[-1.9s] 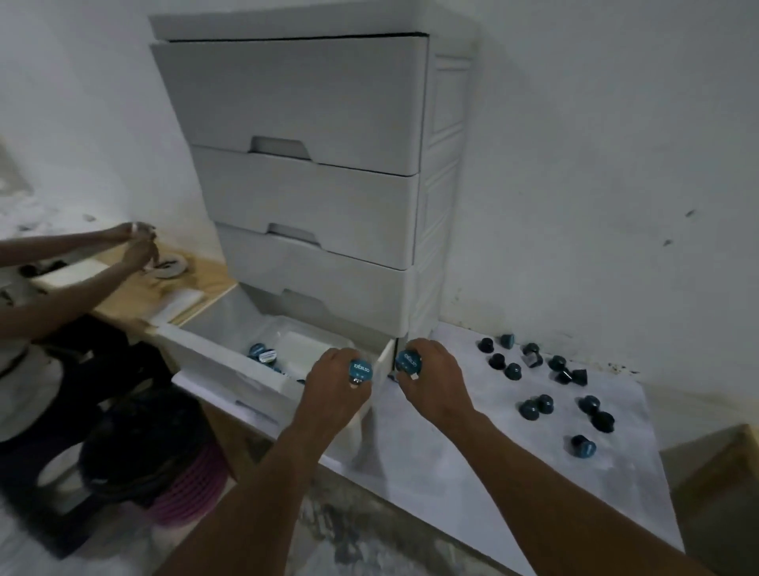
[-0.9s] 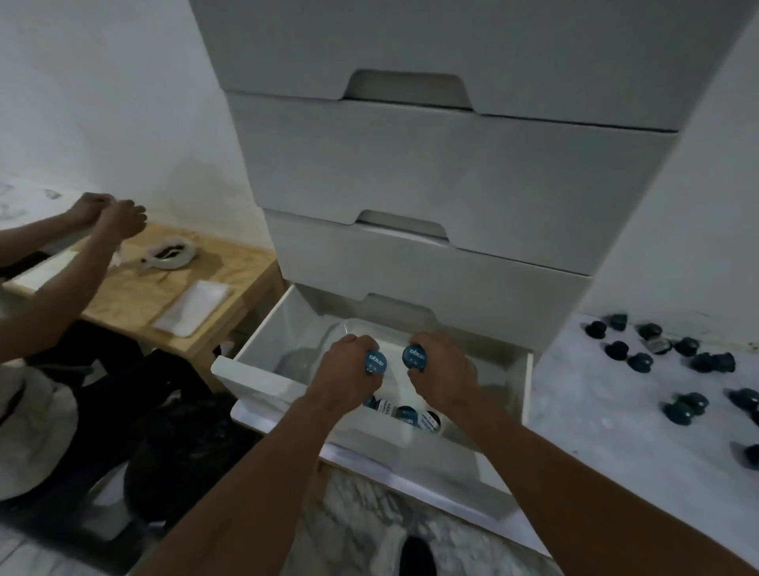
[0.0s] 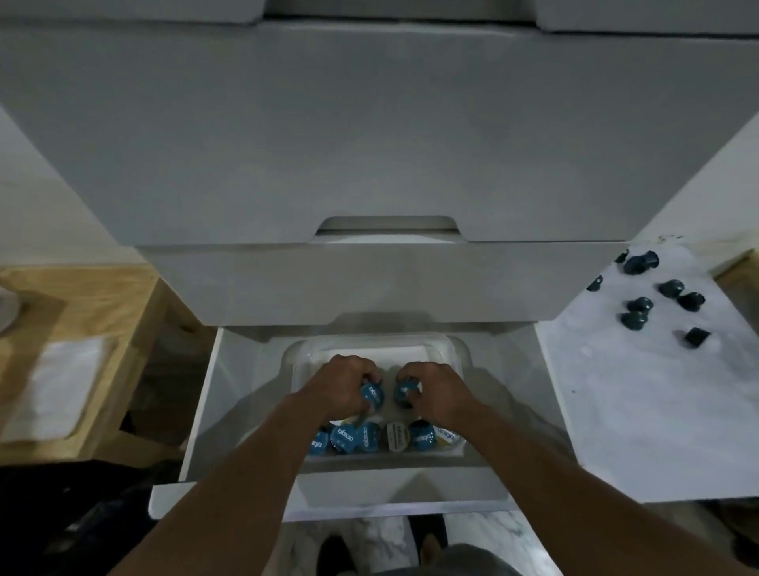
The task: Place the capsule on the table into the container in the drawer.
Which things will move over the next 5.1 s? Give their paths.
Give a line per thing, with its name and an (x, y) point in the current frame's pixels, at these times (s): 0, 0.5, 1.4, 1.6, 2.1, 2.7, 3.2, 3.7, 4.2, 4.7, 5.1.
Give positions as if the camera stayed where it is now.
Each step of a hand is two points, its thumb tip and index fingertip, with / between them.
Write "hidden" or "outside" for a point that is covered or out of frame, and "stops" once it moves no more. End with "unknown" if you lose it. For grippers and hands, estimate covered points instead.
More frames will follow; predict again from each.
teal capsule with blue lid: (371, 393) (373, 395) (381, 411) stops
teal capsule with blue lid: (407, 392) (404, 393) (393, 409) (393, 409) hidden hidden hidden hidden hidden hidden hidden
teal capsule with white lid: (633, 321) (633, 321) (633, 321) (633, 321) (633, 321) (633, 321) (630, 315) (627, 310) (671, 319) (709, 373) (638, 439)
teal capsule with blue lid: (696, 337) (696, 337) (696, 337) (696, 337) (696, 337) (696, 337) (696, 337) (683, 329) (713, 330) (752, 348) (696, 387)
left hand: (366, 409)/(378, 382) (369, 415)/(378, 382) (370, 402)/(378, 380) (396, 378)/(396, 366) (617, 355)/(610, 334) outside (682, 330)/(679, 323) (648, 329)/(644, 321) (690, 324)/(679, 308) (737, 377)/(712, 355) (664, 446)/(643, 422)
right hand: (414, 394)/(400, 375) (411, 393)/(398, 377) (401, 395)/(397, 377) (432, 369)/(432, 360) (679, 368)/(677, 347) outside (734, 340)/(725, 318) (687, 319)/(674, 315) (716, 330)/(707, 324) (753, 360)/(727, 324) (682, 413)/(669, 364)

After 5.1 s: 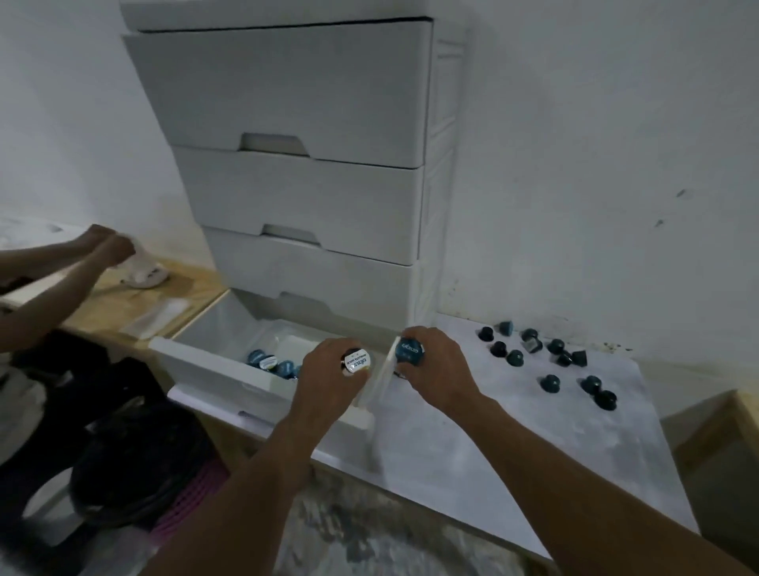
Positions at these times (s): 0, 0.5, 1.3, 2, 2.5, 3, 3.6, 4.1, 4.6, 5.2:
teal capsule with white lid: (356, 361) (272, 346) (312, 346) (316, 361) (314, 373) (312, 377) hidden hidden hidden hidden
teal capsule with blue lid: (409, 350) (316, 348) (335, 360) (331, 366) (326, 375) (325, 377) hidden hidden hidden hidden
left hand: (367, 369)/(361, 352) (277, 352)/(277, 334) (312, 352)/(321, 336) (317, 362)/(325, 358) (315, 368)/(324, 366) (314, 363)/(325, 361) (300, 331)/(305, 320) (378, 370)/(383, 349) (542, 399)/(539, 381) (573, 376)/(567, 372)
right hand: (398, 365)/(401, 335) (307, 361)/(312, 336) (328, 366)/(334, 353) (326, 366)/(331, 361) (330, 366)/(330, 366) (332, 367)/(329, 367) (342, 345)/(360, 331) (422, 389)/(454, 377) (599, 427)/(616, 418) (610, 392)/(617, 382)

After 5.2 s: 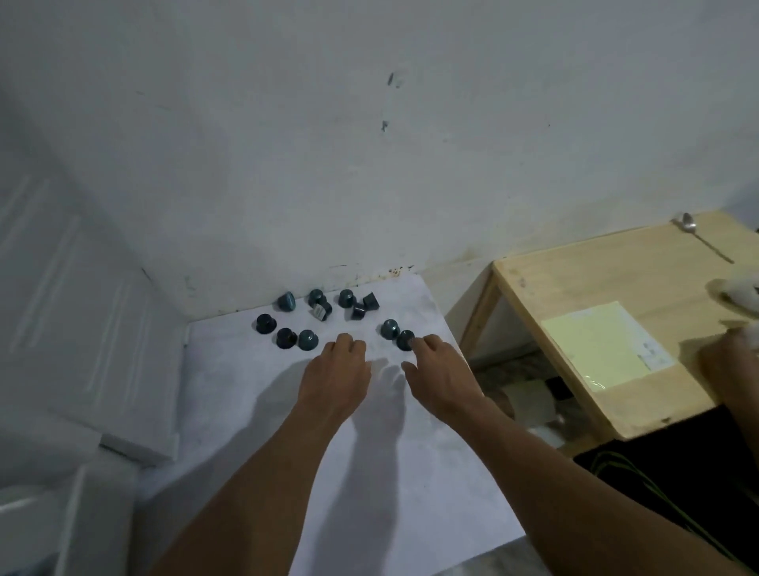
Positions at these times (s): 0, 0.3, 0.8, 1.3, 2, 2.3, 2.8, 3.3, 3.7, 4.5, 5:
teal capsule with blue lid: (356, 351) (359, 351) (350, 342) (363, 356) (275, 515) outside outside outside outside outside outside
dark capsule with blue lid: (406, 340) (403, 338) (397, 339) (413, 357) (347, 459) (225, 575) outside outside outside outside outside
left hand: (365, 357)/(360, 350) (358, 350)/(355, 338) (355, 347)/(362, 333) (374, 352)/(363, 343) (307, 540)/(265, 516) outside outside outside outside outside outside
right hand: (405, 357)/(409, 336) (399, 335)/(401, 320) (395, 332)/(394, 325) (405, 351)/(407, 335) (349, 508)/(340, 450) outside outside outside outside outside outside

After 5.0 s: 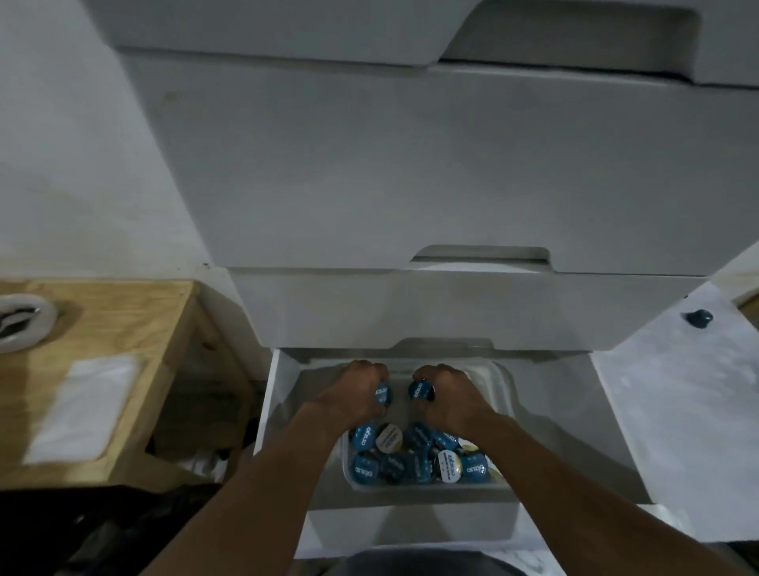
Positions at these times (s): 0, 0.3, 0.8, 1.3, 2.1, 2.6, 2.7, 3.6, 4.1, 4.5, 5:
teal capsule with blue lid: (382, 394) (384, 392) (372, 406) (368, 405) hidden hidden hidden hidden hidden hidden hidden
dark capsule with blue lid: (421, 391) (421, 388) (404, 399) (389, 405) hidden hidden hidden hidden hidden hidden hidden
teal capsule with white lid: (699, 318) (699, 318) (699, 318) (699, 318) (699, 318) (699, 318) (699, 318) (699, 318) (699, 318) (690, 317) (677, 323)
left hand: (383, 404)/(386, 375) (387, 392)/(385, 381) (374, 393)/(369, 376) (363, 395)/(365, 380) (486, 395)/(486, 376) outside outside (732, 333)/(722, 326) (690, 312)/(681, 309) (642, 312)/(638, 313) (637, 314)/(640, 312)
right hand: (416, 400)/(414, 372) (417, 389)/(410, 370) (412, 395)/(403, 380) (394, 408)/(386, 391) (565, 410)/(566, 391) outside outside outside (758, 319)/(739, 309) (714, 313)/(700, 304) (695, 316)/(684, 308)

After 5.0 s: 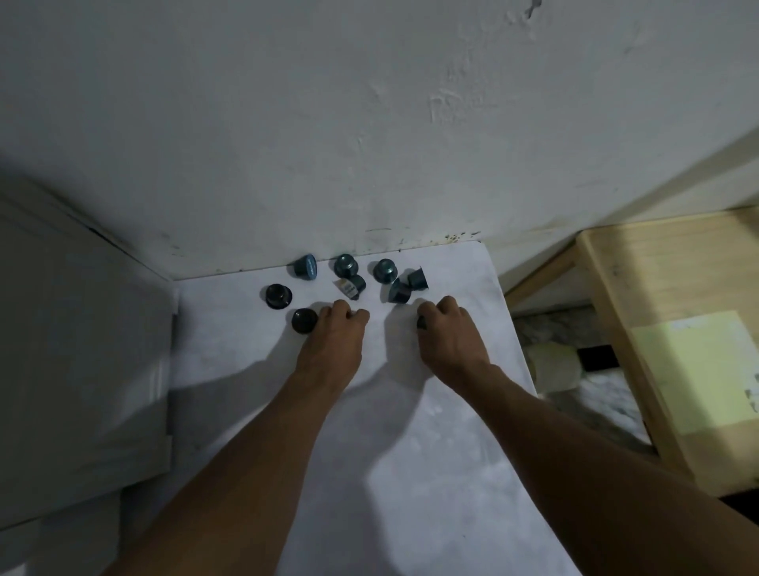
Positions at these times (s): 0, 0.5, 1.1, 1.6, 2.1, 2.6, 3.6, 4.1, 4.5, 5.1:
teal capsule with blue lid: (350, 315) (360, 364) (351, 471) outside outside outside outside outside outside outside
teal capsule with white lid: (422, 322) (425, 352) (436, 451) outside outside outside outside outside outside outside
left hand: (345, 332)/(359, 322) (363, 373)/(361, 353) (362, 489)/(346, 435) outside outside outside outside outside outside outside
right hand: (422, 325)/(420, 308) (425, 364)/(422, 342) (428, 470)/(443, 445) outside outside outside outside outside outside outside

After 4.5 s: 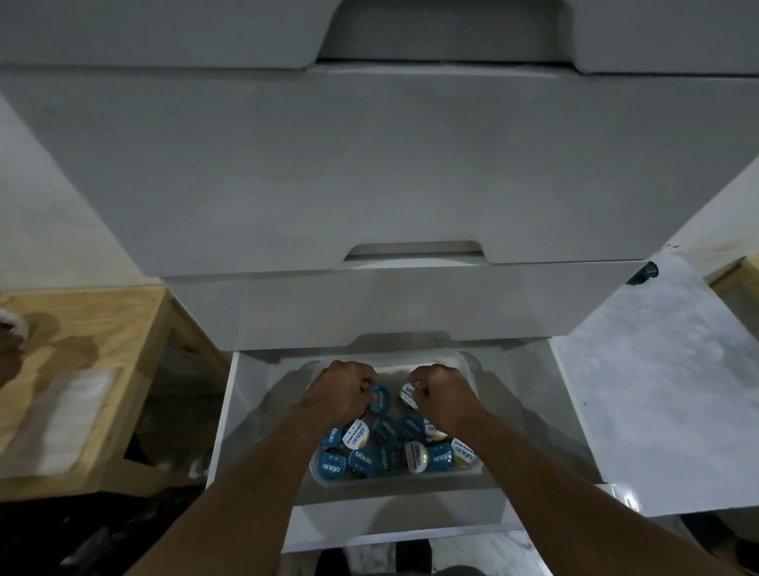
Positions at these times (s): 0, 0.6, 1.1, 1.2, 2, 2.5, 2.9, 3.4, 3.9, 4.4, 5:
dark capsule with blue lid: (550, 273) (550, 273) (550, 273) (550, 273) (550, 273) (550, 273) (550, 273) (550, 273) (553, 273) (559, 272) (670, 308)
dark capsule with blue lid: (574, 288) (574, 288) (574, 288) (574, 288) (574, 288) (574, 288) (574, 288) (574, 288) (572, 286) (587, 290) (711, 308)
left hand: (368, 395)/(376, 381) (372, 396)/(380, 380) (371, 381)/(368, 362) (371, 393)/(370, 375) (626, 479)/(612, 455) outside (677, 341)/(659, 334) (586, 288)/(593, 275) (557, 273)/(551, 263) (568, 274)/(562, 261) (693, 308)/(677, 301)
right hand: (419, 387)/(410, 375) (409, 394)/(401, 384) (429, 384)/(426, 365) (442, 387)/(438, 369) (703, 493)/(689, 465) outside outside/(742, 346) (631, 280)/(620, 264) (580, 278)/(571, 272) (594, 287)/(587, 279) (712, 322)/(735, 314)

